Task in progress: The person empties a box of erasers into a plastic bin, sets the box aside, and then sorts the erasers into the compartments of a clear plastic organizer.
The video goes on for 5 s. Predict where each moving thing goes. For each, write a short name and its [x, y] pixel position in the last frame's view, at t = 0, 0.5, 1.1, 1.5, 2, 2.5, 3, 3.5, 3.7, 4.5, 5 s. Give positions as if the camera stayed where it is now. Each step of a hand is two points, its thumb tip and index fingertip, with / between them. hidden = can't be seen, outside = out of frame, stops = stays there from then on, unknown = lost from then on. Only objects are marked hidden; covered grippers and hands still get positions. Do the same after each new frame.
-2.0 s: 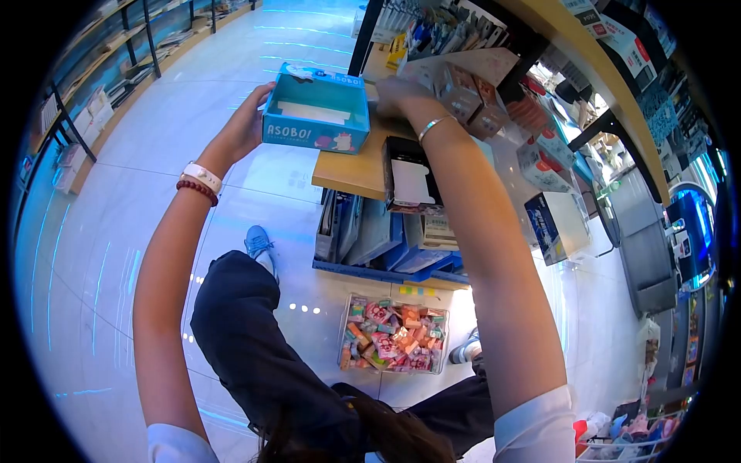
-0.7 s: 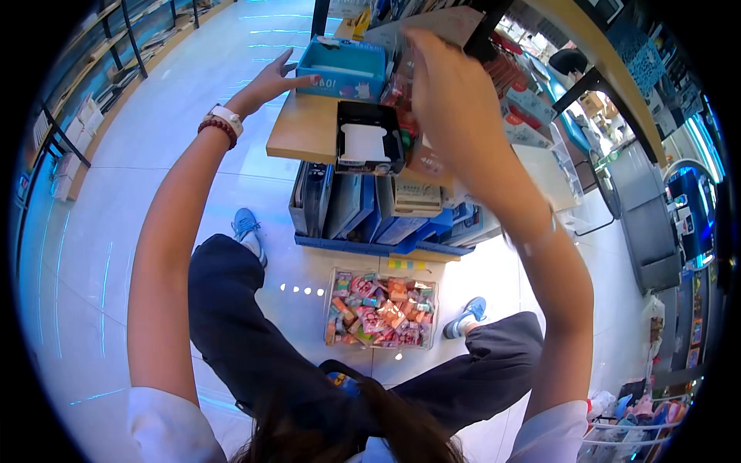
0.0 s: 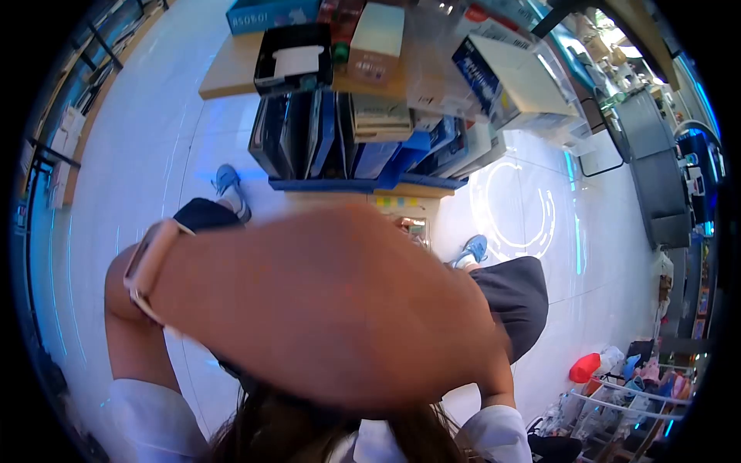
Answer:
left hand: [369, 340]/[369, 336] [554, 440]/[580, 404] [554, 385]/[560, 374] [565, 387]/[566, 396] [580, 426]/[574, 420] [545, 425]/[562, 412] [520, 403]/[530, 394] [480, 399]/[479, 384] [499, 400]/[496, 395] [520, 390]/[523, 380] [534, 371]/[536, 371]
right hand: [437, 280]/[441, 265] [413, 282]/[419, 261] [409, 284]/[412, 270] [404, 290]/[406, 276] [400, 291]/[404, 276] [403, 291]/[407, 273] [404, 290]/[407, 275] [400, 296]/[402, 276] stops

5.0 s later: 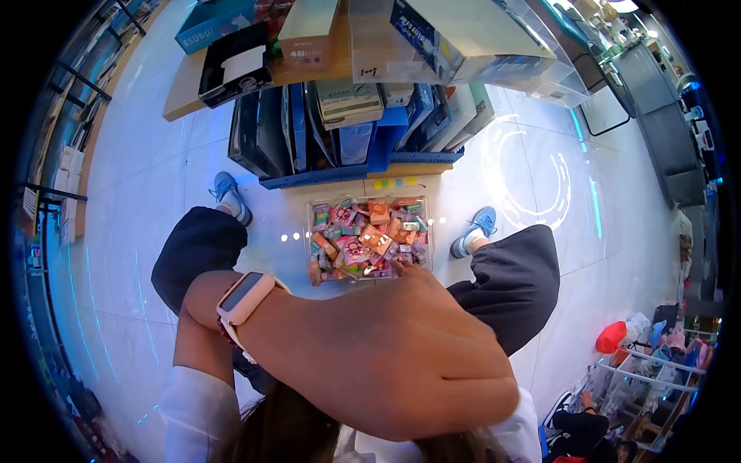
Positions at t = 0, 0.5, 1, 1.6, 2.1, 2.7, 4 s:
white and navy cardboard display tray: [475, 37] [475, 37] [491, 29] [127, 148] [150, 118] [159, 249] [173, 85]
left hand: [477, 394]/[483, 393] [510, 93]/[510, 136] [473, 36]/[475, 62] [125, 268]/[149, 206] [141, 148]/[168, 133] [193, 308]/[194, 256] [167, 100]/[216, 109]
right hand: [393, 282]/[394, 261] [391, 271]/[394, 251] [393, 283]/[393, 260] [389, 290]/[388, 267] [384, 284]/[384, 264] [374, 284]/[371, 265] [372, 288]/[372, 271]

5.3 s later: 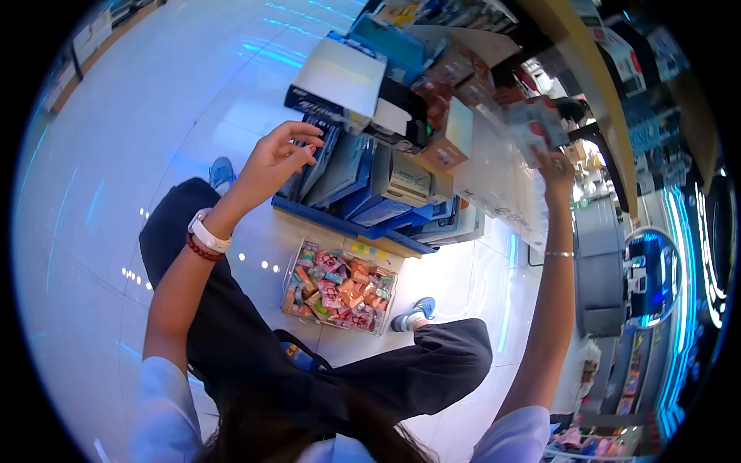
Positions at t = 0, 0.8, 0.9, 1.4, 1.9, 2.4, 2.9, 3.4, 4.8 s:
red and white product box: [536, 127] [401, 9] [399, 10] [391, 13] [388, 12] [393, 19] [393, 19] [393, 19] hidden
clear plastic compartment organizer: [484, 160] [484, 160] [484, 160] [484, 160] [484, 160] [484, 160] [484, 160] [491, 199] [322, 289]
left hand: [308, 148]/[317, 130] [308, 173]/[316, 164] [306, 178]/[314, 166] [302, 182]/[309, 172] [305, 186]/[312, 177] [305, 196]/[311, 188] [353, 246]/[361, 237] [423, 254]/[427, 240] [314, 276]/[324, 273]
right hand: [537, 150]/[540, 155] [408, 13]/[418, 12] [395, 14]/[408, 14] [398, 18]/[408, 19] [393, 24]/[412, 15] [473, 140]/[501, 112] [484, 207]/[508, 184] [484, 262]/[524, 229] [354, 336]/[357, 322]

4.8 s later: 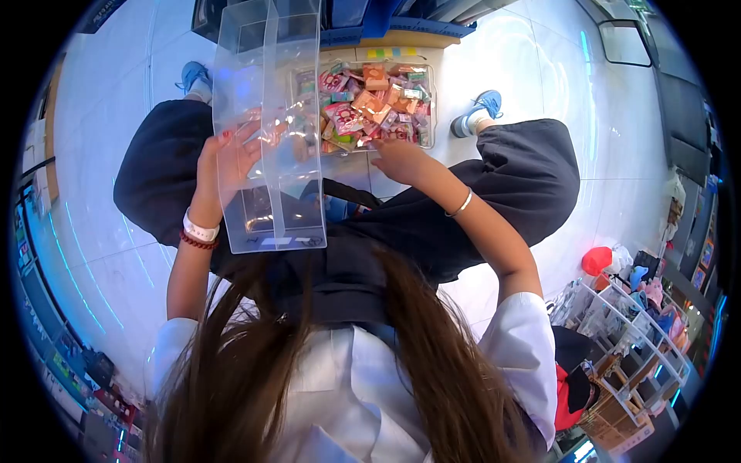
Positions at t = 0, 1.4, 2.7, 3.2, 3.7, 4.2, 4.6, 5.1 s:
clear plastic compartment organizer: [270, 127] [336, 113] hidden hidden hidden hidden hidden hidden
clear plastic compartment organizer: hidden hidden hidden hidden hidden [521, 204] [335, 135] [305, 125]
left hand: [226, 125]/[261, 108] [303, 131]/[309, 100] unknown
right hand: [374, 162]/[376, 142] [368, 133]/[358, 127] [603, 1]/outside unknown

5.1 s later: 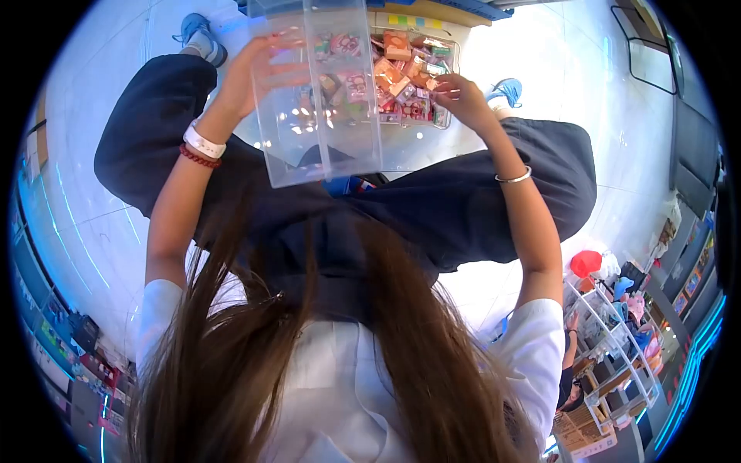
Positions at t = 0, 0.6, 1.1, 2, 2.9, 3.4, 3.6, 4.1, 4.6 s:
clear plastic compartment organizer: [316, 90] [348, 95] [340, 104] [357, 106] [359, 106] [358, 109] [357, 114] [346, 99] [340, 96]
orange wrapped eraser: hidden hidden [408, 69] [396, 58] [387, 73] [398, 51] [400, 39] [356, 24] [360, 21]
left hand: [270, 35]/[292, 30] [321, 72]/[336, 63] [318, 84]/[332, 71] [330, 87]/[345, 69] [333, 88]/[349, 69] [333, 90]/[348, 70] [329, 86]/[349, 69] [312, 71]/[328, 54] [307, 80]/[319, 63]
right hand: [432, 92]/[437, 77] [387, 82]/[401, 66] [406, 80]/[425, 61] [425, 74]/[413, 42] [400, 86]/[396, 65] [402, 66]/[405, 42] [414, 51]/[419, 29] [422, 76]/[428, 59] [412, 68]/[414, 59]

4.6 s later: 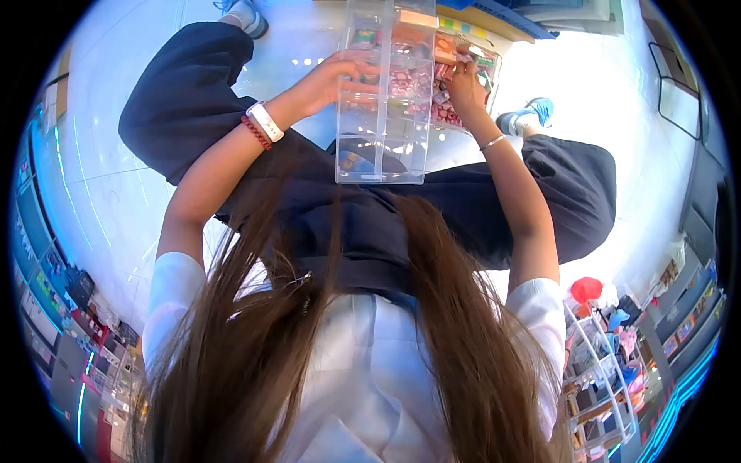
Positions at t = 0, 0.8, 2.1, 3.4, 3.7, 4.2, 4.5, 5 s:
clear plastic compartment organizer: [387, 90] [387, 89] [394, 106] [393, 113] [396, 110] [369, 78] [376, 77] [373, 71]
orange wrapped eraser: [418, 20] [420, 23] [439, 51] [450, 52] [450, 51] [426, 16] outside outside
orange wrapped eraser: [447, 72] [476, 60] [441, 72] [452, 70] [452, 69] [424, 25] [409, 4] [410, 10]
left hand: [357, 68]/[369, 53] [361, 71]/[371, 56] [370, 88]/[390, 71] [371, 87]/[391, 67] [371, 83]/[392, 60] [331, 37]/[354, 29] [341, 49]/[361, 42] [341, 51]/[362, 39]
right hand: [455, 73]/[458, 64] [468, 71]/[489, 52] [448, 82]/[451, 56] [448, 76]/[463, 44] [443, 72]/[460, 43] [458, 88]/[467, 85] [417, 102]/[426, 88] [422, 95]/[431, 70]

